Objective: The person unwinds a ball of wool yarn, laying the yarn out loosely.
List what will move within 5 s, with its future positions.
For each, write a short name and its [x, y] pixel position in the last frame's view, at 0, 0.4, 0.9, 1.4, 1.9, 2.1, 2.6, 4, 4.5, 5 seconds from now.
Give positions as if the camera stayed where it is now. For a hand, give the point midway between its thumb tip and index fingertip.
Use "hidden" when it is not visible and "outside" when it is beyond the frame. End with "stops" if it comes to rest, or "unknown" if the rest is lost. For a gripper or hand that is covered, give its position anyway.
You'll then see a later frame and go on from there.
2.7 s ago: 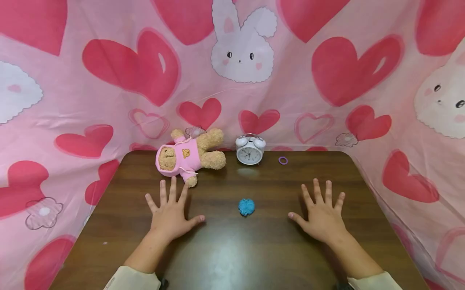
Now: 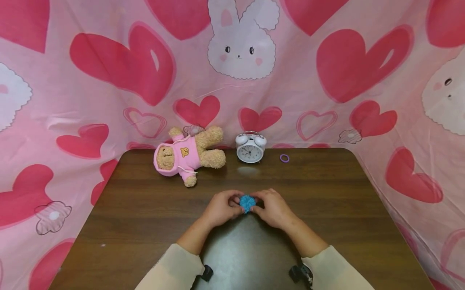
blue ball of yarn: [247, 203] [248, 201] [247, 201] [245, 199] [243, 194] [242, 194] [244, 208] [234, 209] [224, 195] [225, 204]
left hand: [244, 205] [246, 201] [245, 202] [242, 200] [237, 196] [236, 194] [242, 206] [231, 207] [219, 196] [221, 202]
right hand: [250, 203] [250, 201] [249, 202] [248, 203] [249, 203] [251, 202] [257, 196] [268, 195] [271, 198] [279, 194]

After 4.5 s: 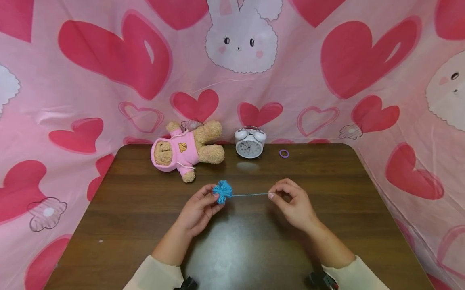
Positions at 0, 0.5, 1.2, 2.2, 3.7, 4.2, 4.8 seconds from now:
blue ball of yarn: [223, 192] [224, 201] [207, 188] [195, 193] [162, 195] [149, 197] [136, 199]
left hand: [218, 193] [219, 199] [202, 190] [194, 192] [160, 191] [146, 194] [132, 196]
right hand: [270, 196] [279, 191] [286, 197] [303, 193] [347, 192] [356, 195] [368, 199]

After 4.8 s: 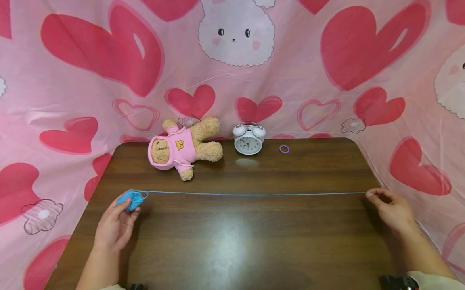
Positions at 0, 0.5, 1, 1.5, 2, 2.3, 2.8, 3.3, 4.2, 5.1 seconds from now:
blue ball of yarn: [132, 200] [124, 200] [134, 199] [140, 197] [145, 196] [149, 195] [161, 191] [176, 188] [196, 186] [185, 187]
left hand: [127, 197] [120, 197] [131, 195] [136, 193] [142, 193] [147, 191] [160, 187] [176, 184] [197, 181] [185, 181]
right hand: [372, 196] [376, 201] [377, 203] [381, 200] [355, 189] [330, 185] [294, 183] [262, 187] [219, 201] [229, 200]

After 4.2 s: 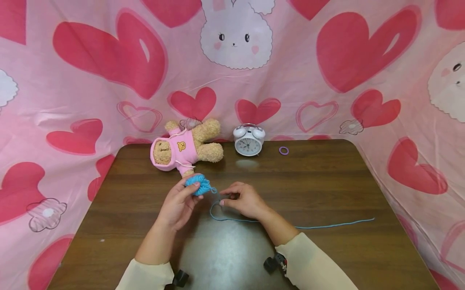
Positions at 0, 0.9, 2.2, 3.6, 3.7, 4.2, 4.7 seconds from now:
blue ball of yarn: [198, 184] [187, 185] [170, 189] [170, 197] [169, 196] [160, 196] [149, 197]
left hand: [199, 180] [187, 180] [170, 184] [165, 189] [163, 189] [154, 189] [142, 191]
right hand: [220, 200] [230, 199] [273, 194] [303, 189] [305, 190] [321, 187] [338, 186]

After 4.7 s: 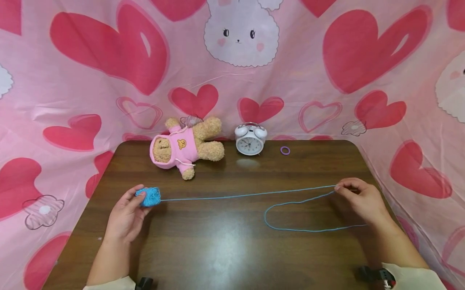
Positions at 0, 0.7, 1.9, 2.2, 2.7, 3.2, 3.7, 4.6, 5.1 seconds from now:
blue ball of yarn: [149, 197] [134, 199] [110, 202] [112, 201] [115, 200] [118, 199] [124, 197] [142, 191] [160, 185]
left hand: [142, 190] [126, 193] [96, 197] [98, 197] [102, 195] [106, 194] [113, 191] [135, 184] [153, 177]
right hand: [340, 188] [364, 190] [384, 217] [382, 222] [382, 224] [387, 211] [376, 200] [320, 184] [292, 183]

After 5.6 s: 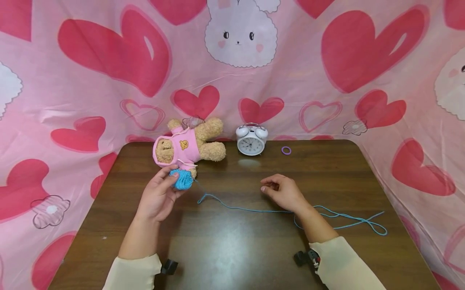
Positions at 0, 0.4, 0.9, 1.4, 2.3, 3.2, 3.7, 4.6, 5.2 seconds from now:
blue ball of yarn: [182, 180] [192, 176] [196, 176] [189, 175] [174, 183] [162, 187] [157, 188] [138, 193] [129, 194]
left hand: [176, 171] [186, 168] [191, 168] [184, 167] [167, 175] [155, 179] [149, 181] [129, 187] [118, 189]
right hand: [262, 187] [237, 193] [219, 196] [225, 195] [252, 193] [292, 189] [321, 192] [365, 199] [383, 207]

